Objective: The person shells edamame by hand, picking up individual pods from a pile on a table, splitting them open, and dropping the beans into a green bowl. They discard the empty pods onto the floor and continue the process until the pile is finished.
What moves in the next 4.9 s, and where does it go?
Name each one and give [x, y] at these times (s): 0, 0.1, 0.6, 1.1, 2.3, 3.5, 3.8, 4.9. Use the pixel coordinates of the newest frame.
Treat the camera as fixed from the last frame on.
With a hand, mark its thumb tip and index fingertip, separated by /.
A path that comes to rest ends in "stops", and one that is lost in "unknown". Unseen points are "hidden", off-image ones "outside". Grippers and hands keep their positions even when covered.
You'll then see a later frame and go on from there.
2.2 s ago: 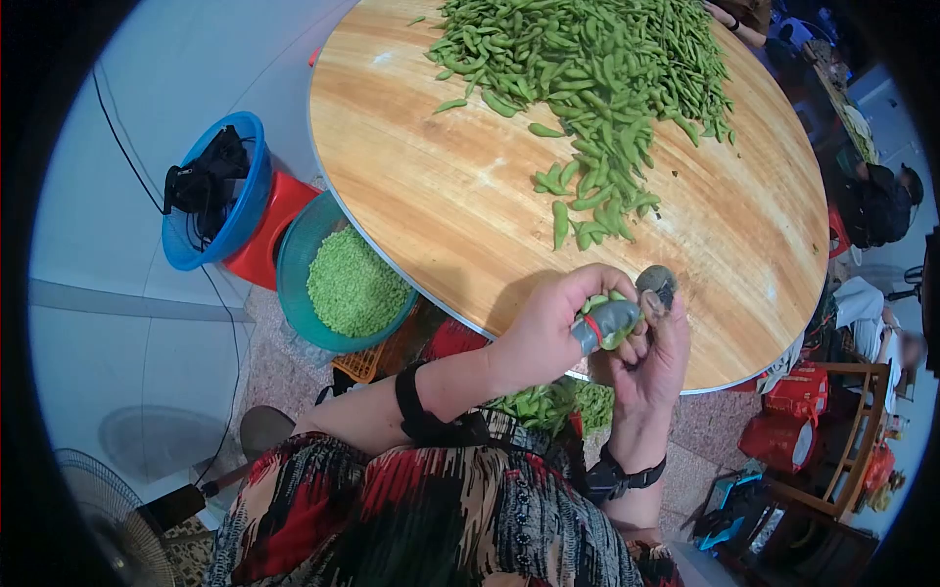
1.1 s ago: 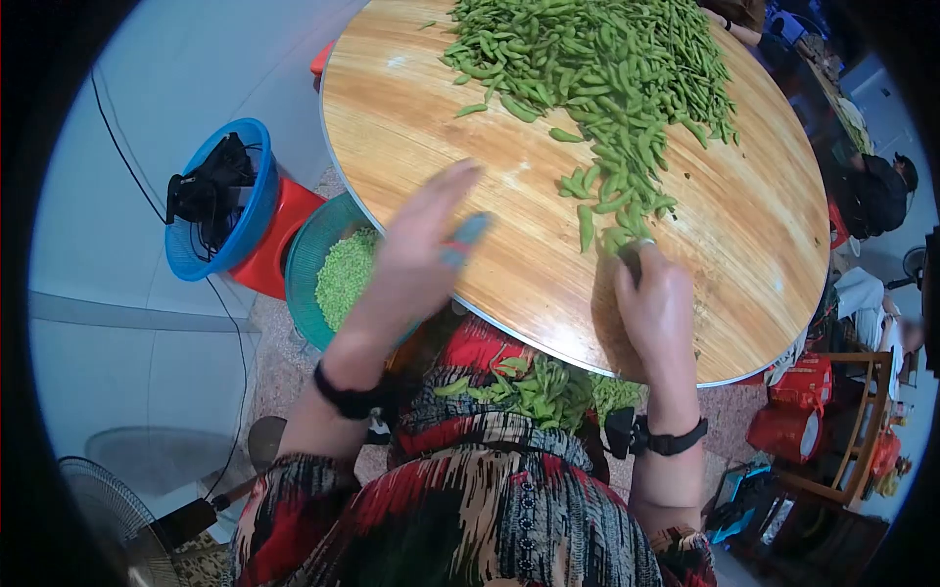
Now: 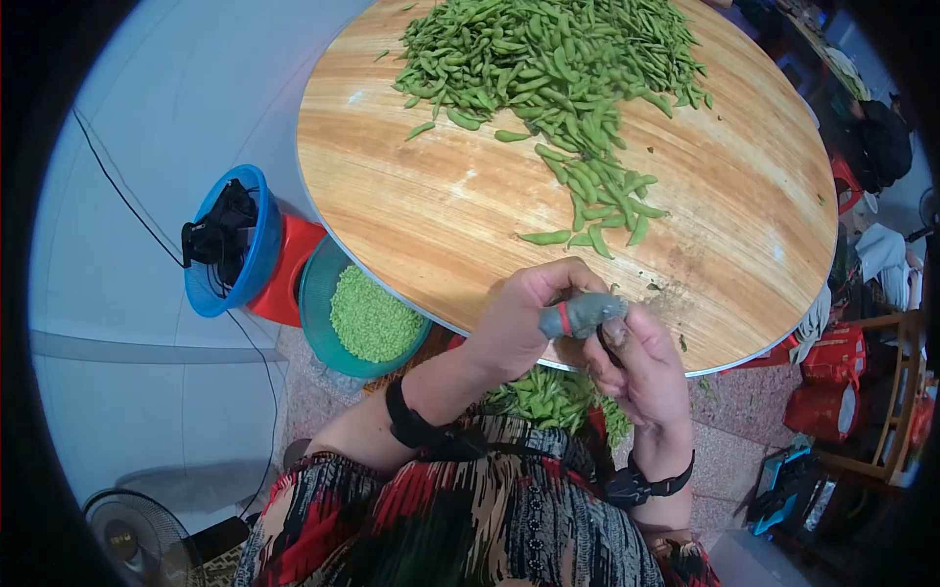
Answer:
green edamame pod: [611, 305] [591, 330] [529, 288] hidden hidden hidden hidden hidden
green edamame pod: [598, 242] [598, 242] [598, 242] [599, 295] [581, 272] hidden hidden hidden
left hand: [597, 312]/[597, 303] [584, 322]/[589, 314] [527, 297]/[544, 271] [563, 303]/[586, 279] [584, 286]/[587, 279] [530, 283]/[538, 267] [537, 294]/[556, 279] [551, 281]/[564, 275]
right hand: [611, 320]/[592, 326] [605, 328]/[587, 336] [591, 279]/[595, 277] [599, 295]/[595, 296] [602, 297]/[588, 308] [579, 280]/[571, 281] [577, 288]/[562, 295] [582, 295]/[556, 295]

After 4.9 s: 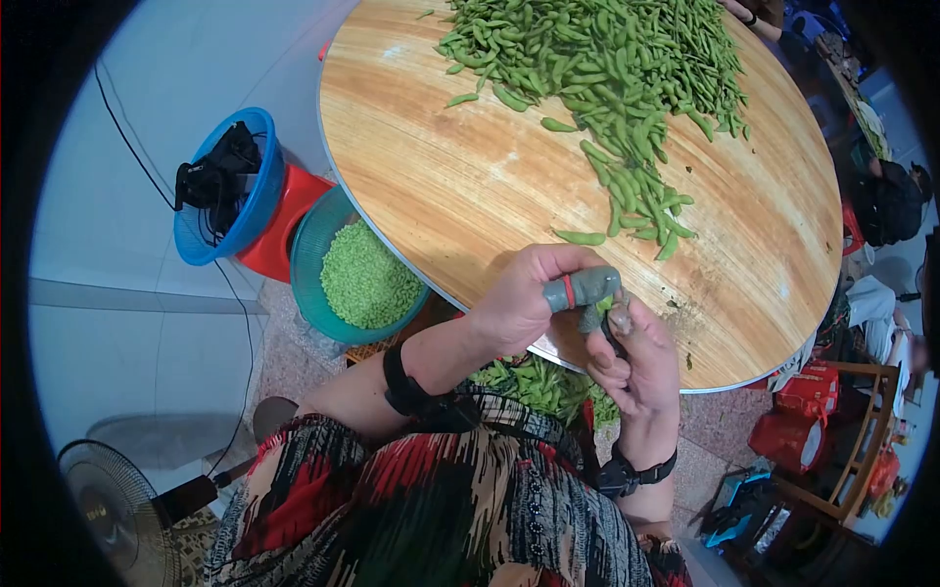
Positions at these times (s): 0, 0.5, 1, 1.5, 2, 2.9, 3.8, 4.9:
green edamame pod: [580, 238] [580, 238] [580, 238] [585, 238] [590, 277] [613, 274] [581, 316] hidden
handful of shelled beans: hidden hidden hidden [522, 267] [544, 272] [581, 280] hidden [573, 262]
left hand: [600, 292]/[612, 287] [580, 275]/[597, 274] [580, 314]/[603, 281] [569, 286]/[571, 263] [581, 264]/[587, 269] [617, 302]/[620, 276] [547, 267]/[571, 249] [608, 283]/[610, 264]
right hand: [623, 308]/[597, 303] [602, 311]/[581, 304] [595, 315]/[602, 318] [610, 291]/[604, 280] [601, 291]/[596, 290] [624, 296]/[611, 302] [596, 286]/[586, 269] [651, 300]/[620, 321]

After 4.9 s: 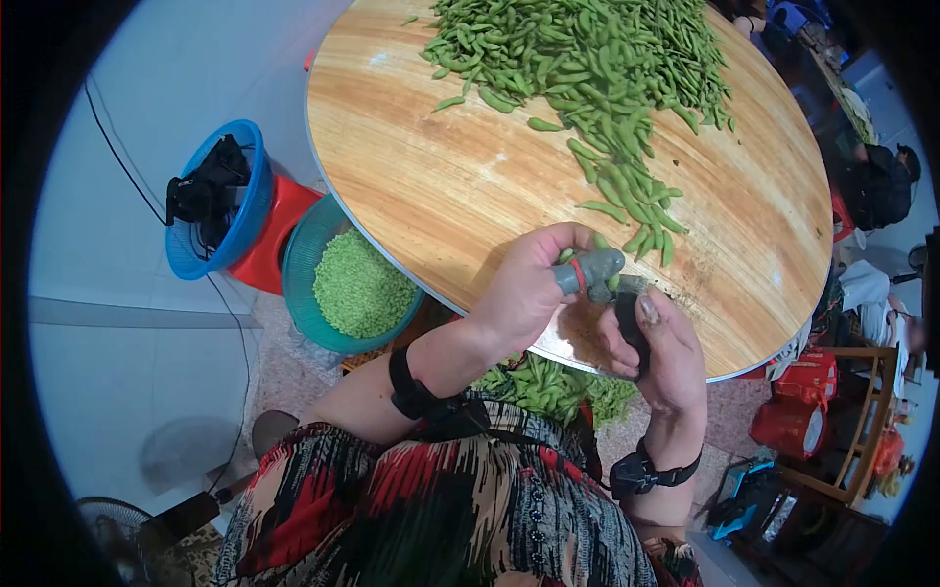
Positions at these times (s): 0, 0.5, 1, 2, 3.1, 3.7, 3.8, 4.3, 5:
green edamame pod: [604, 249] [623, 269] [628, 297] [605, 280] hidden hidden hidden hidden hidden
green edamame pod: hidden hidden hidden hidden [665, 247] [675, 261] [672, 281] [648, 301] [638, 316]
handful of shelled beans: [566, 257] [595, 280] [587, 280] [570, 259] [334, 220] hidden hidden hidden hidden
left hand: [602, 276]/[602, 257] [632, 294]/[633, 296] [620, 298]/[636, 268] [606, 270]/[611, 254] [328, 187]/[336, 172] [590, 390]/[638, 371] [607, 368]/[664, 344] [640, 295]/[640, 287] [648, 313]/[653, 321]
right hand: [646, 290]/[615, 313] [633, 307]/[619, 307] [658, 293]/[637, 303] [600, 287]/[595, 296] [593, 401]/[594, 391] [680, 275]/[690, 278] [678, 294]/[681, 294] [677, 306]/[646, 328] [647, 323]/[632, 327]

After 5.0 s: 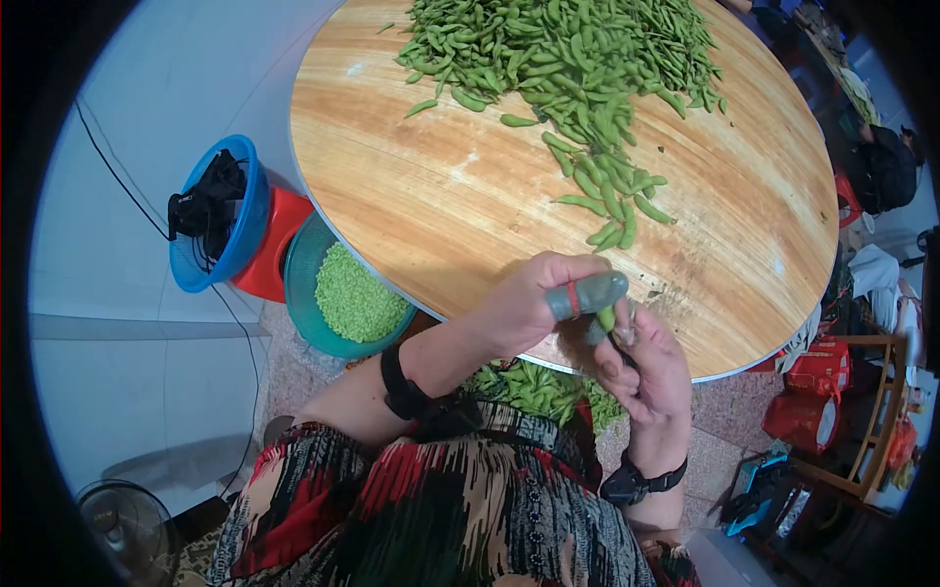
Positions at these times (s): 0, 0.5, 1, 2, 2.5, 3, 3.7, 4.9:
green edamame pod: [605, 316] [596, 292] [590, 258] [591, 296] [553, 477] hidden hidden hidden
green edamame pod: hidden hidden hidden [598, 240] [598, 240] [599, 267] [594, 305] hidden
green edamame pod: hidden hidden hidden [578, 232] [578, 232] [578, 232] [578, 232] [594, 312]
left hand: [614, 312]/[623, 321] [589, 305]/[610, 287] [570, 289]/[591, 234] [586, 301]/[587, 292] [508, 238]/[516, 231] [579, 270]/[586, 257] [583, 290]/[591, 284] [584, 293]/[604, 285]
right hand: [622, 322]/[606, 327] [598, 314]/[594, 323] [599, 284]/[607, 260] [610, 273]/[611, 258] [609, 327]/[605, 307] [602, 278]/[598, 281] [611, 305]/[592, 313] [606, 297]/[587, 311]

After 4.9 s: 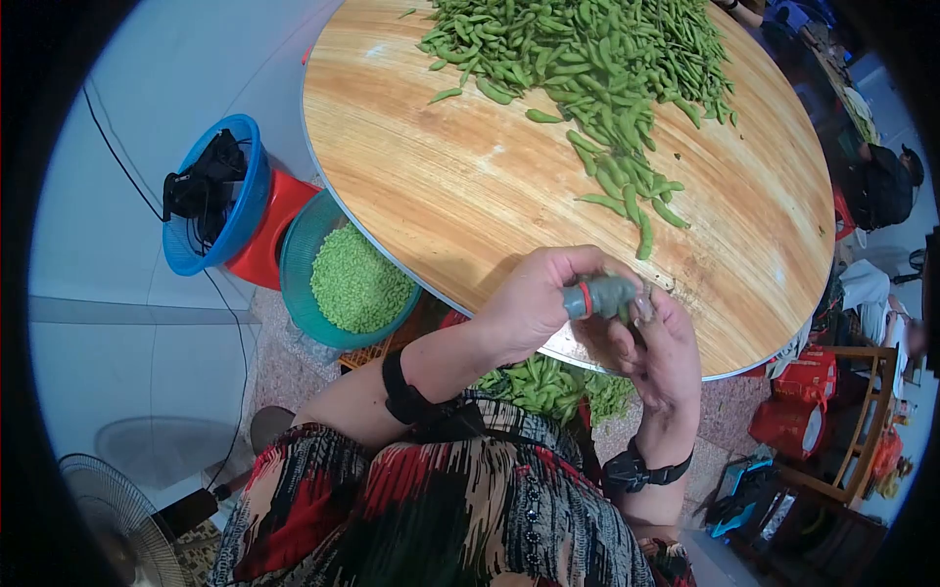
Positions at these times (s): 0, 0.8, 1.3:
green edamame pod: [629, 308] [628, 314] [631, 284]
left hand: [617, 290]/[635, 283] [632, 301]/[632, 306] [618, 301]/[638, 264]
right hand: [637, 294]/[616, 308] [638, 319]/[623, 319] [649, 299]/[635, 285]

